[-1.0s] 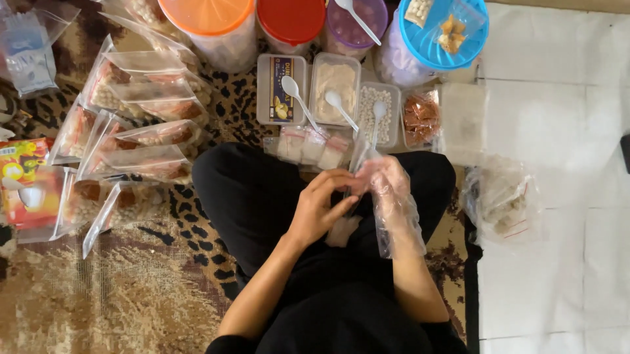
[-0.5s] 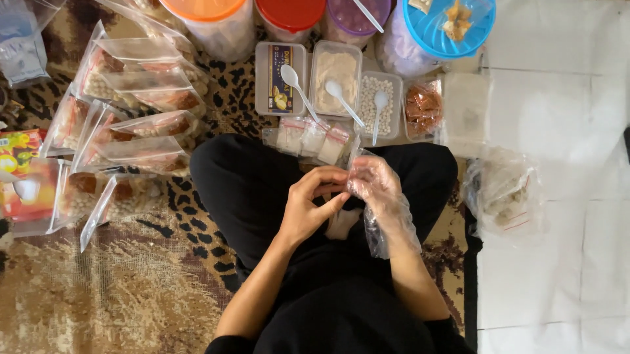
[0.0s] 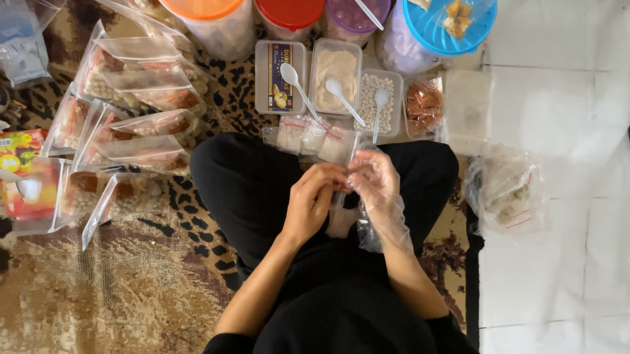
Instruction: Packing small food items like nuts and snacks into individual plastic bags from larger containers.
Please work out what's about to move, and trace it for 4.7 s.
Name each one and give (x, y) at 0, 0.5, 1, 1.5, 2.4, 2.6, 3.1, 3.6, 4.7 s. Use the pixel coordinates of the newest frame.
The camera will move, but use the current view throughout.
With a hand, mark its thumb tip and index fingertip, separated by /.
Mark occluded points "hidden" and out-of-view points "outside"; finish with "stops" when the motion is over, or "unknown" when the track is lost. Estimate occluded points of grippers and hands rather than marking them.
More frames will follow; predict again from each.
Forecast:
small empty clear plastic bag: (346, 175) (353, 166) (351, 167) (334, 155) (335, 157) (337, 157) (335, 158) (337, 158) (351, 188)
left hand: (333, 178)/(343, 174) (365, 198)/(353, 199) (366, 198)/(360, 205) (350, 183)/(355, 178) (343, 192)/(328, 168) (343, 190)/(328, 168) (347, 196)/(331, 169) (343, 193)/(336, 176) (353, 231)/(339, 205)
right hand: (348, 175)/(356, 154) (351, 163)/(386, 159) (360, 161)/(390, 152) (347, 175)/(345, 165) (335, 192)/(337, 183) (337, 190)/(338, 183) (346, 186)/(346, 181) (335, 191)/(345, 175) (353, 199)/(350, 203)

